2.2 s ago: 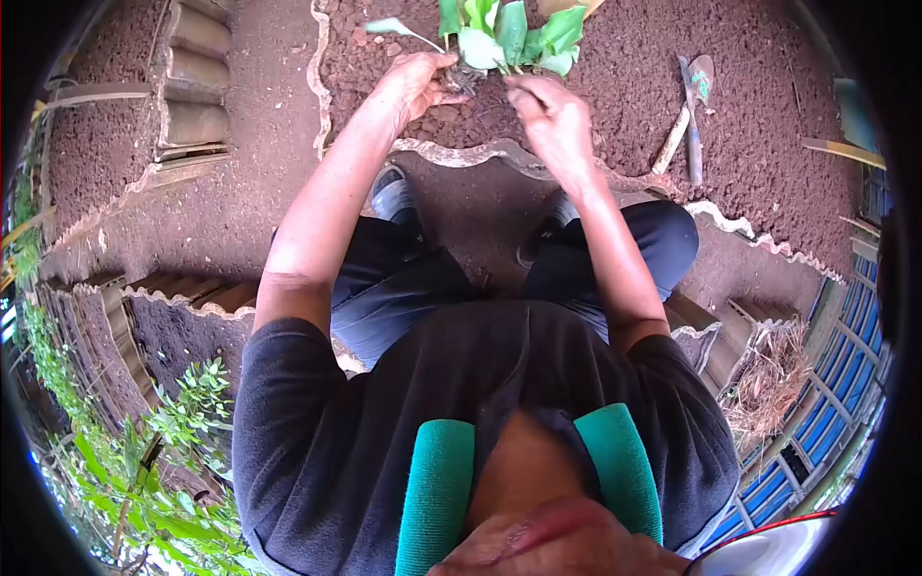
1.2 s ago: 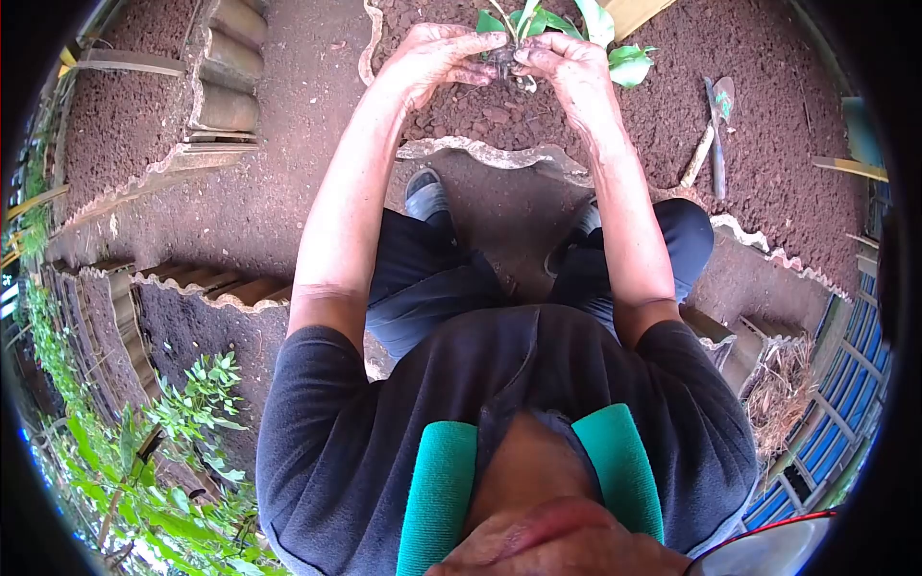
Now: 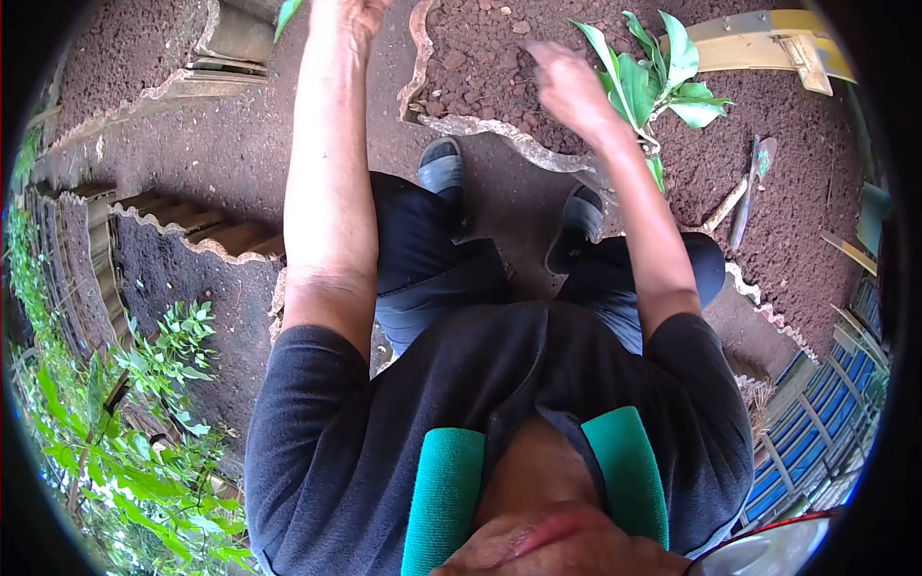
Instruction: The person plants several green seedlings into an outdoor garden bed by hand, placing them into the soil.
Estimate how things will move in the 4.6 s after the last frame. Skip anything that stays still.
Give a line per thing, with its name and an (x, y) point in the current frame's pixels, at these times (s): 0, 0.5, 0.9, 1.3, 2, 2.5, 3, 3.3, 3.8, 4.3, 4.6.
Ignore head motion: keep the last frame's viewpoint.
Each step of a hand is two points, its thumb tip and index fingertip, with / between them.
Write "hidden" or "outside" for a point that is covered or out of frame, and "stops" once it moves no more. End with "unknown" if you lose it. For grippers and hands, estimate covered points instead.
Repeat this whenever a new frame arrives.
small two-leaf seedling with thin stems: (290, 14) (461, 16) hidden hidden hidden (517, 47) (522, 50) (518, 47) (512, 51) (526, 37) (524, 33)
left hand: outside (465, 12)/(467, 11) outside outside outside (496, 35)/(491, 35) (507, 42)/(507, 37) (495, 35)/(498, 33) (502, 57)/(491, 19) (519, 37)/(514, 16) (529, 27)/(525, 16)
right hand: (548, 77)/(529, 47) (475, 55)/(502, 52) (484, 54)/(502, 48) (497, 61)/(518, 60) (502, 67)/(526, 67) (541, 80)/(543, 62) (566, 87)/(581, 64) (562, 56)/(550, 35) (552, 2)/outside (579, 2)/outside (532, 138)/(522, 124)

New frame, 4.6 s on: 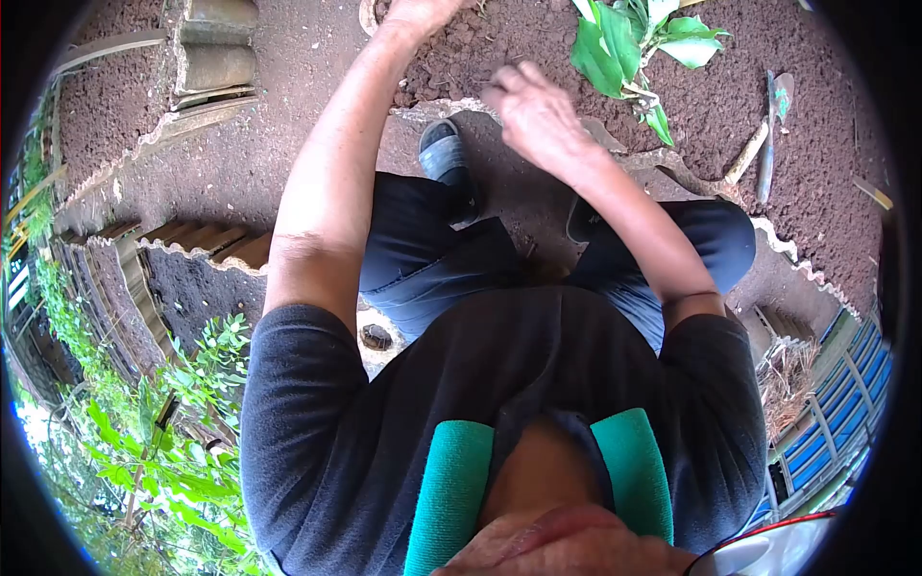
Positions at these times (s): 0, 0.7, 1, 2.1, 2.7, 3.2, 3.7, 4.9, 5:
small two-leaf seedling with thin stems: (474, 0) outside stops
broad-leaved green seedling: hidden hidden (613, 34) outside hidden hidden outside outside outside
left hand: outside (626, 114)/(603, 110) (635, 73)/(630, 86) outside unknown
right hand: (508, 110)/(495, 97) (699, 83)/(697, 72) (653, 57)/(639, 49) (716, 71)/(710, 65) unknown

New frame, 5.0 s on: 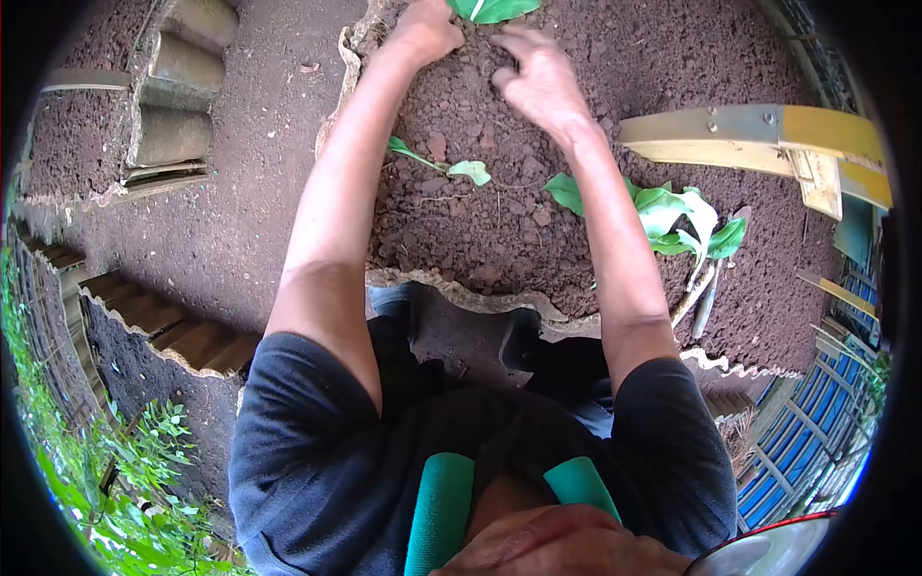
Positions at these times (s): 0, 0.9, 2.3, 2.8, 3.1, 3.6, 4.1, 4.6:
broad-leaved green seedling: (487, 10) (462, 14) stops

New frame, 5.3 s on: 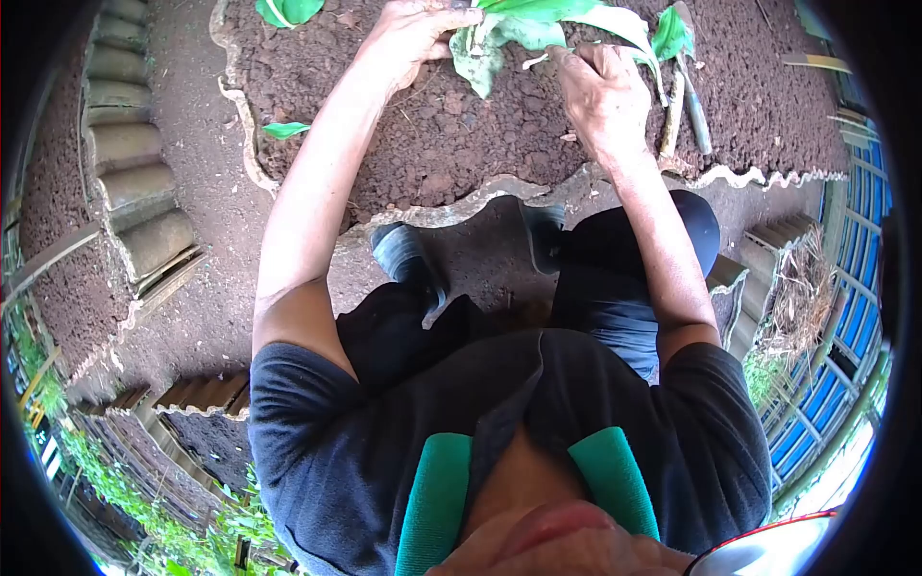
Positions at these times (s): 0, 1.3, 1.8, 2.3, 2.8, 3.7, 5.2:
leafy green seedling: (536, 17) (446, 1) outside outside (111, 92) (201, 39) outside
seedling with two pale speckled leaves: (480, 52) (380, 11) (386, 30) (382, 31) (362, 31) stops
left hand: (471, 15)/(478, 18) (353, 34)/(347, 23) outside outside (129, 81)/(135, 71) (217, 22)/(229, 17) outside
right hand: (566, 68)/(552, 50) outside outside outside outside outside outside

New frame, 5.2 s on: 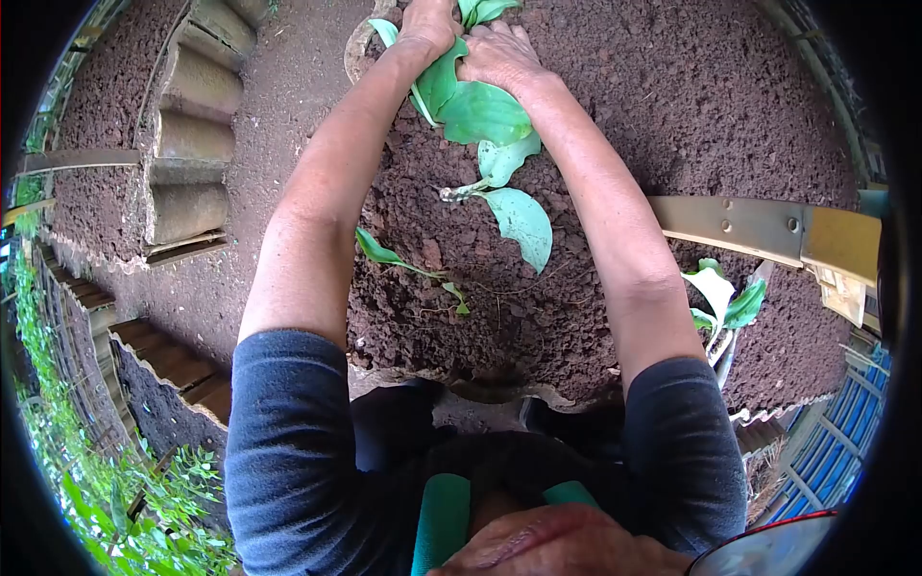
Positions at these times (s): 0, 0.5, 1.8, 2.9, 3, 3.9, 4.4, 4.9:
leafy green seedling: (483, 9) (473, 27) (473, 27) (473, 27) (473, 27) hidden hidden hidden
seedling with two pale speckled leaves: (507, 193) (507, 193) (507, 193) (507, 193) (507, 193) (507, 193) (507, 193) (496, 158)
long-leaved seedling with white stem: (712, 300) (712, 300) (712, 300) (712, 300) (703, 291) (237, 271) (255, 260) (307, 216)
small dark green seedling: (745, 304) (745, 304) (745, 304) (745, 304) (743, 300) (704, 265) (673, 261) (632, 276)
left hand: (445, 24)/(442, 19) outside outside (572, 383)/(552, 360) (562, 366)/(539, 347) (312, 333)/(323, 295) (322, 281)/(315, 284) (355, 260)/(355, 254)
right hand: (455, 68)/(464, 52) (474, 82)/(488, 49) outside (720, 333)/(723, 322) (712, 325)/(715, 317) (711, 305)/(712, 299) (639, 282)/(649, 272) (483, 212)/(485, 182)

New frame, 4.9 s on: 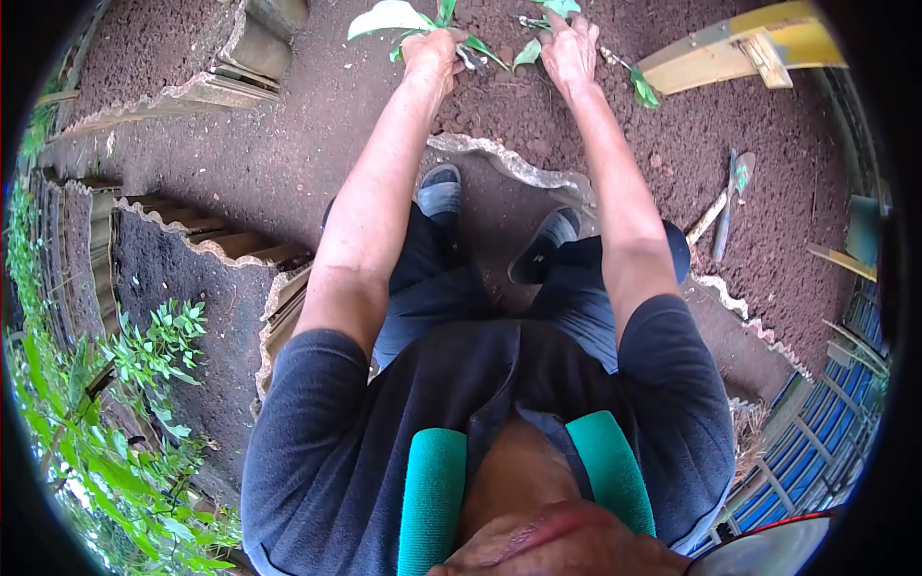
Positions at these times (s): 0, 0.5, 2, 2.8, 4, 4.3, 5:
small two-leaf seedling with thin stems: (501, 58) (501, 58) (506, 50) hidden (478, 66) (482, 80) (502, 79)
seedling with two pale speckled leaves: (555, 10) (628, 10) hidden (626, 47) hidden hidden hidden
long-leaved seedling with white stem: (412, 23) (470, 20) (600, 126) stops
left hand: (462, 32)/(459, 34) (491, 45)/(489, 40) (487, 30)/(480, 30) (443, 19)/(442, 14) (480, 65)/(477, 47) (480, 95)/(470, 83) (487, 99)/(489, 88)
right hand: (548, 28)/(550, 14) (605, 16)/(613, 12) (534, 67)/(539, 47) (517, 123)/(497, 100) (489, 108)/(502, 107) (512, 121)/(518, 121) (534, 144)/(553, 108)

